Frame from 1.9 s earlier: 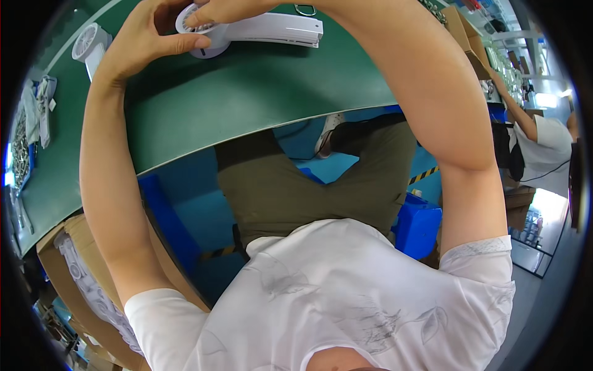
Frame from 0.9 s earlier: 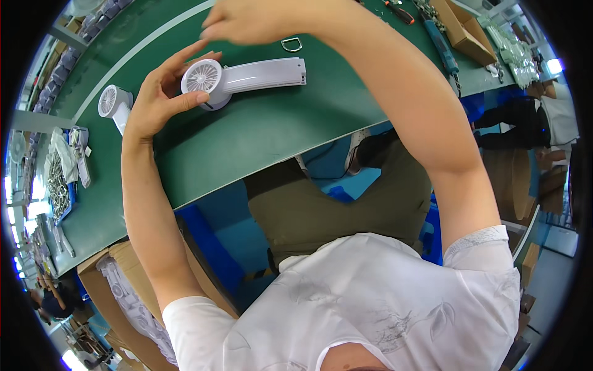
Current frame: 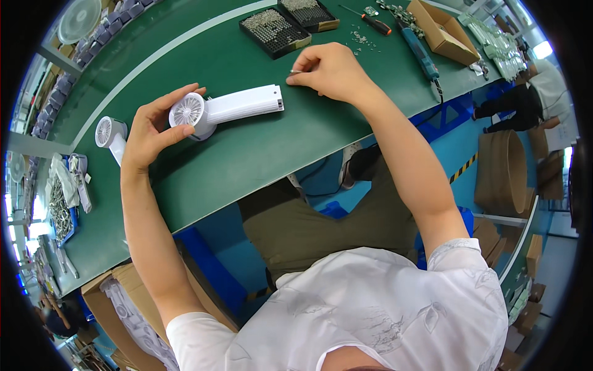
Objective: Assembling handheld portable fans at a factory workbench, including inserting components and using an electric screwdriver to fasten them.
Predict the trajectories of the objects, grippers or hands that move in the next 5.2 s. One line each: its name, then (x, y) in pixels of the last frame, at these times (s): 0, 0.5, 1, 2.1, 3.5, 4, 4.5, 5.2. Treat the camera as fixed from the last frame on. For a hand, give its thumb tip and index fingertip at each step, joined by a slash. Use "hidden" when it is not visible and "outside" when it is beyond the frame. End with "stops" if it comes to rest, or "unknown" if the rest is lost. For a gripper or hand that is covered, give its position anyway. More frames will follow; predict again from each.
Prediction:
metal D-ring: (296, 71) (306, 93) (303, 89) (288, 99) (287, 103) (289, 103) (282, 107) (287, 107)
left hand: (193, 130)/(197, 86) (191, 132)/(194, 86) (191, 132)/(195, 85) (194, 132)/(197, 82) (190, 132)/(202, 98) (192, 129)/(205, 95) stops
right hand: (291, 83)/(297, 74) (313, 96)/(310, 88) (311, 92)/(307, 77) (293, 101)/(289, 88) (256, 97)/(267, 103) (215, 116)/(255, 109) (214, 109)/(239, 111) (240, 105)/(255, 108)

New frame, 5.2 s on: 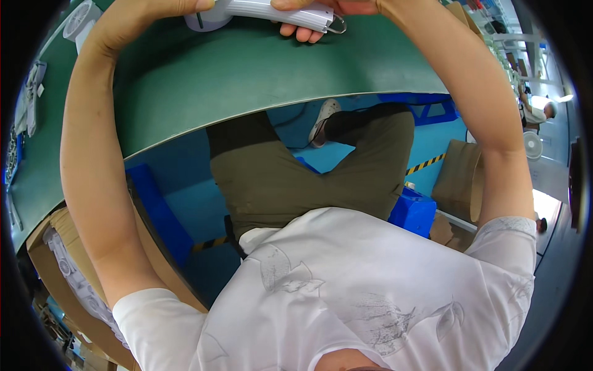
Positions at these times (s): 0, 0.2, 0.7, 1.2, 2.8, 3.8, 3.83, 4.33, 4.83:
white and lavender handheld fan: (258, 8) (260, 7) (246, 13) (231, 20) (204, 168) (262, 117) (259, 116) (250, 130) (232, 136)
metal D-ring: (337, 24) (340, 22) (327, 41) (309, 71) hidden (353, 177) (354, 174) hidden hidden
left hand: (208, 8)/outside (212, 4)/outside outside (215, 20)/(223, 37) (244, 215)/(182, 58) (294, 189)/(316, 110) (293, 185)/(311, 107) (298, 177)/(291, 108) (276, 176)/(263, 110)
right hand: (271, 6)/(279, 20) (274, 3)/(282, 19) (259, 19)/(269, 32) (245, 43)/(258, 51) (273, 171)/(280, 116) (325, 131)/(292, 169) (328, 134)/(296, 155) (304, 158)/(326, 143) (296, 161)/(311, 133)

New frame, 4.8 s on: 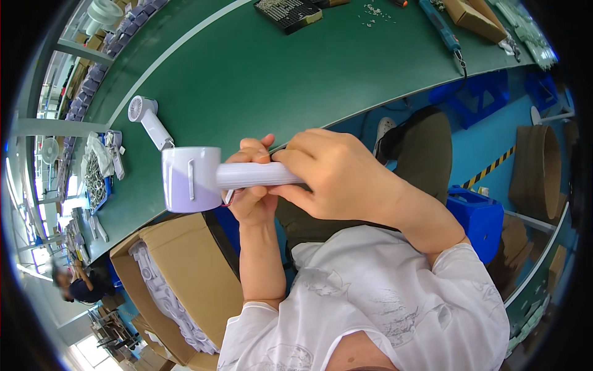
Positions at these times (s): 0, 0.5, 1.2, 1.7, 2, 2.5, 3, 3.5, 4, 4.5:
white and lavender handheld fan: (234, 176) (226, 177) (242, 169) (262, 140) (272, 131) (284, 128) (239, 128) (246, 121) (262, 83) (202, 25)
metal D-ring: hidden hidden hidden hidden (326, 196) (346, 194) (312, 180) (311, 162) (322, 132) (248, 63)
left hand: (263, 196)/(248, 158) (256, 198)/(237, 161) (272, 194)/(265, 157) (275, 155)/(279, 134) (284, 141)/(297, 131) (299, 159)/(318, 127) (255, 166)/(276, 129) (265, 137)/(262, 120) (287, 104)/(298, 101) (217, 32)/(233, 35)
right hand: (288, 185)/(292, 164) (288, 188)/(286, 161) (295, 192)/(297, 163) (294, 187)/(304, 182) (306, 159)/(297, 180) (336, 142)/(309, 182) (307, 161)/(297, 166) (293, 165)/(301, 166) (305, 131)/(291, 115) (409, 40)/(411, 38)

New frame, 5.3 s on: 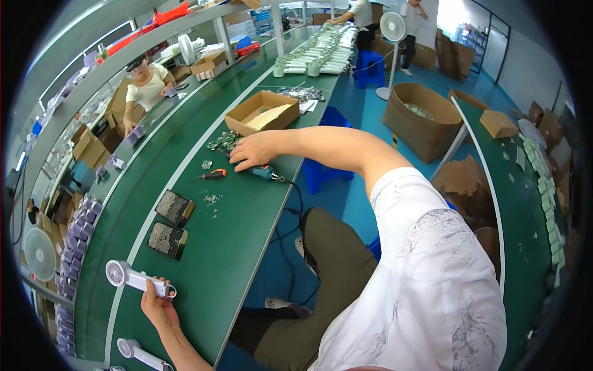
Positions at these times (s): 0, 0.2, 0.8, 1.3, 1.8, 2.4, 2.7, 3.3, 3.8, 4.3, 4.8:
teal corded electric screwdriver: (258, 170) (252, 171) (226, 159) (147, 152) (162, 183) (148, 194) (144, 210) (141, 219) (137, 220) (138, 216) (150, 218)
left hand: (144, 281)/(153, 279) (144, 283)/(152, 281) (148, 279)/(158, 278) (152, 280)/(162, 280) (154, 277)/(163, 279) (158, 275)/(167, 277) stops
right hand: (248, 163)/(235, 169) (243, 166)/(232, 170) (206, 167)/(195, 137) (131, 149)/(133, 162) (159, 150)/(139, 181) (127, 195)/(130, 204) (123, 207)/(128, 216) (119, 220)/(129, 229) (116, 227)/(130, 233) (118, 220)/(128, 227) (139, 203)/(127, 224)

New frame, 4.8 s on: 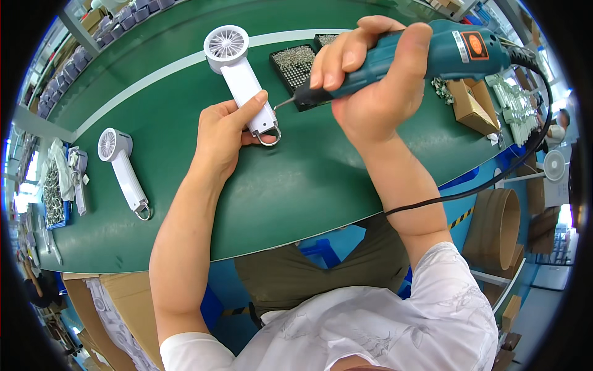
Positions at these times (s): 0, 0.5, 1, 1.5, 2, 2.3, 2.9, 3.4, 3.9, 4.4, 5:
white and lavender handheld fan: (239, 78) (240, 78) (242, 78) (243, 81) (242, 80) (247, 79) (256, 76) (237, 165) (269, 176) (294, 177) (306, 180)
metal D-ring: (269, 137) (269, 138) (270, 138) (270, 142) (271, 140) (268, 140) hidden hidden hidden hidden (325, 245)
teal corded electric screwdriver: (408, 61) (400, 86) (393, 91) (375, 101) (351, 107) (362, 120) (455, 144) (438, 132) (438, 132) (436, 136) (431, 145)
left hand: (264, 93)/(266, 110) (264, 93)/(266, 109) (265, 93)/(267, 110) (268, 99)/(267, 111) (268, 97)/(267, 111) (268, 97)/(266, 113) (260, 117)/(244, 111) (225, 196)/(218, 173) (287, 214)/(260, 184) (317, 216)/(289, 185) (245, 114)/(241, 79)
right hand: (435, 39)/(362, 18) (414, 82)/(326, 44) (372, 92)/(309, 58) (295, 109)/(286, 93) (281, 110)/(278, 102) (278, 131)/(267, 106) (429, 128)/(445, 105) (436, 127)/(428, 104) (447, 118)/(429, 98) (333, 141)/(302, 103) (321, 149)/(292, 127)

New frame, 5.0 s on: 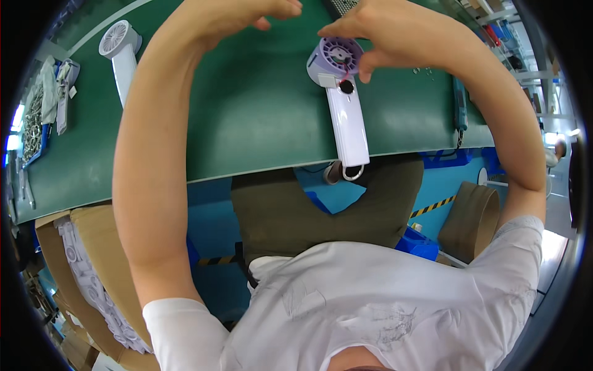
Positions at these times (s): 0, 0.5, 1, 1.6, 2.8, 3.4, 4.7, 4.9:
white and lavender handheld fan: (343, 98) (342, 99) (334, 101) (328, 101) (344, 102) stops
metal D-ring: (353, 173) (350, 174) (343, 174) (338, 173) (362, 170) (365, 167) stops
teal corded electric screwdriver: (460, 104) (460, 104) (456, 103) (453, 103) outside outside outside outside
left hand: (292, 19)/outside (326, 69)/(353, 29) (312, 78)/(340, 28) (318, 81)/(342, 24) (332, 87)/(349, 32) stops
right hand: (364, 71)/(342, 42) (363, 74)/(336, 38) (355, 75)/(341, 51) (464, 92)/(452, 74) outside outside outside outside

